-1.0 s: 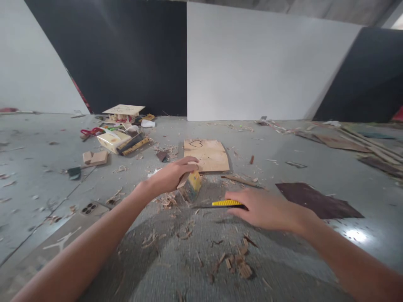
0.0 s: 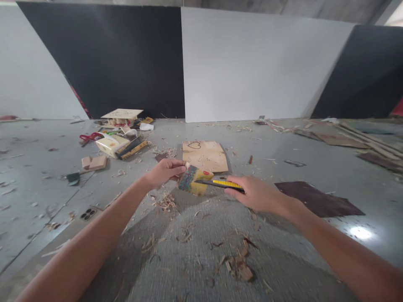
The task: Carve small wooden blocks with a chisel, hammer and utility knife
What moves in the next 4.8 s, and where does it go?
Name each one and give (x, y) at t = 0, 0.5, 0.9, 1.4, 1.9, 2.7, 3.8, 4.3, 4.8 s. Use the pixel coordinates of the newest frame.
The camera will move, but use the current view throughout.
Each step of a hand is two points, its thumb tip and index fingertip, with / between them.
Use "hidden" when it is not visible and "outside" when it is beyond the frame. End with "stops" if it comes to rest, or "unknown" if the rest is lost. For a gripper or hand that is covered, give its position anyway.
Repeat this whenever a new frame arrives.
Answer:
small wooden block with yellow and blue printed face: (196, 180) (197, 180) (194, 182) (188, 189) (189, 192) (189, 196) (188, 191) stops
yellow utility knife: (224, 184) (225, 181) (227, 181) (224, 195) (215, 197) (215, 210) (210, 206) (211, 210) (215, 199)
left hand: (187, 170)/(191, 171) (189, 176)/(195, 169) (195, 188)/(203, 175) (195, 177)/(197, 176) (198, 175)/(194, 182) stops
right hand: (227, 190)/(225, 188) (228, 187)/(223, 183) (230, 188)/(225, 184) (226, 199)/(220, 196) (220, 203)/(221, 202) (221, 214)/(222, 214) (217, 212)/(220, 209) (220, 217)/(221, 213) (220, 204)/(222, 201)

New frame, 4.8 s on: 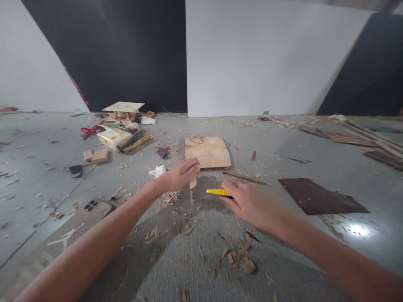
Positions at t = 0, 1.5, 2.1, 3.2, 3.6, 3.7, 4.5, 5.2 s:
small wooden block with yellow and blue printed face: (193, 185) (193, 186) (193, 183) (196, 183) (187, 177) (186, 172) (207, 171) (187, 181)
yellow utility knife: (218, 193) (217, 195) (214, 202) (216, 200) (227, 196) (227, 192) (240, 171) (225, 187)
left hand: (200, 166)/(199, 175) (198, 165)/(198, 174) (196, 164)/(196, 171) (201, 165)/(201, 172) (189, 157)/(189, 162) (185, 154)/(186, 158) (196, 156)/(196, 160) (192, 160)/(190, 162)
right hand: (223, 198)/(225, 196) (223, 201)/(225, 197) (224, 209)/(227, 206) (225, 206)/(228, 205) (230, 200)/(229, 202) (228, 197)/(228, 199) (226, 183)/(235, 198) (217, 196)/(233, 202)

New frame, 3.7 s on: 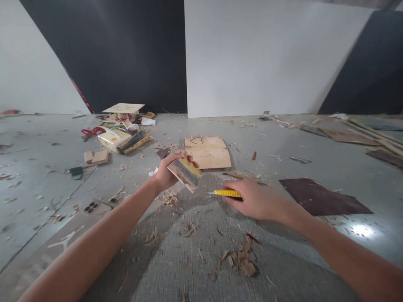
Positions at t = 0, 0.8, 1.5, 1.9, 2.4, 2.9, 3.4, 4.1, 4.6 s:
small wooden block with yellow and blue printed face: (185, 174) (206, 173) (186, 183) (183, 189) (186, 190) (189, 190) (194, 191) (196, 194) (196, 194)
yellow utility knife: (227, 194) (239, 173) (224, 189) (219, 196) (218, 197) (220, 196) (223, 194) (224, 195) (220, 196)
left hand: (185, 155)/(185, 159) (194, 157)/(195, 162) (191, 162)/(189, 163) (195, 170)/(193, 170) (196, 171)/(194, 173) (194, 171)/(191, 173) (201, 169)/(197, 176) (203, 168)/(201, 177) (202, 168)/(201, 178)
right hand: (227, 199)/(228, 201) (225, 185)/(235, 200) (217, 198)/(233, 204) (221, 202)/(227, 209) (222, 203)/(228, 209) (224, 201)/(227, 205) (228, 200)/(235, 204) (229, 200)/(235, 204) (227, 200)/(226, 202)

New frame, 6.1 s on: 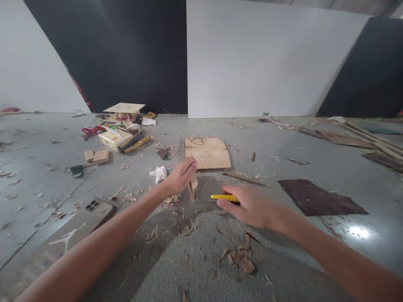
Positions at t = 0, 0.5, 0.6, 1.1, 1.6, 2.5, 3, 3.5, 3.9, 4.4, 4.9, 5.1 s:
yellow utility knife: (224, 198) (219, 196) (217, 204) (220, 194) (216, 193) (217, 194) (211, 200) (221, 205) (226, 191) (224, 192) (221, 197) (223, 196)
right hand: (219, 202)/(231, 206) (216, 200)/(227, 206) (216, 204)/(228, 211) (220, 197)/(224, 198) (216, 195)/(222, 194) (218, 196)/(224, 197) (213, 201)/(219, 202) (217, 210)/(222, 208) (224, 195)/(227, 195) (223, 195)/(225, 194) (220, 199)/(223, 195) (221, 202)/(225, 198)

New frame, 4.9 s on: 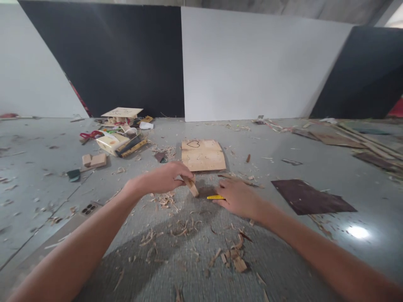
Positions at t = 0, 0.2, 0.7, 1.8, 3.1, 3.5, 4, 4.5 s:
small wooden block with yellow and blue printed face: (191, 186) (190, 185) (181, 191) (195, 198) (195, 200) (195, 200) (194, 195) (198, 190)
yellow utility knife: (216, 198) (217, 197) (240, 192) stops
wooden-handled chisel: (239, 180) (239, 180) (234, 178) (201, 175) (195, 180) (194, 181) (216, 177) (221, 178)
left hand: (184, 182)/(196, 185) (187, 181)/(194, 181) (192, 173)/(190, 180) (194, 177)/(188, 183) (194, 178)/(188, 183) (195, 179)/(190, 183) (192, 193)/(190, 190) (196, 203)/(202, 182)
right hand: (215, 200)/(218, 196) (215, 203)/(219, 199) (237, 180)/(241, 184) (200, 186)/(198, 186) (198, 193)/(197, 191) (200, 194)/(200, 195) (213, 191)/(214, 193) (215, 172)/(217, 182)

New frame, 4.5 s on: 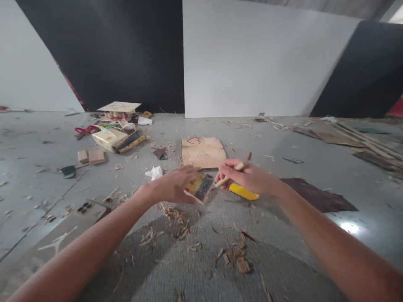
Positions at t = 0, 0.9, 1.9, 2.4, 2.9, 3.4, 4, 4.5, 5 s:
small wooden block with yellow and blue printed face: (200, 188) (203, 196) (205, 198) (205, 197) (206, 198) (207, 197) (207, 196) (209, 199) (210, 198)
wooden-handled chisel: (227, 177) (218, 172) (211, 169) (210, 170) (211, 174) (209, 170) (207, 171) (209, 176) (208, 177)
left hand: (198, 202)/(204, 180) (201, 212)/(205, 185) (203, 213)/(204, 188) (203, 213)/(204, 188) (205, 212)/(204, 190) (205, 212)/(203, 189) (205, 211)/(204, 187) (209, 213)/(204, 195) (210, 213)/(204, 193)
right hand: (219, 170)/(220, 181) (211, 166)/(212, 176) (216, 143)/(218, 160) (215, 144)/(216, 160) (218, 150)/(219, 166) (212, 144)/(214, 159) (207, 143)/(211, 160) (213, 151)/(213, 169) (209, 146)/(211, 163)

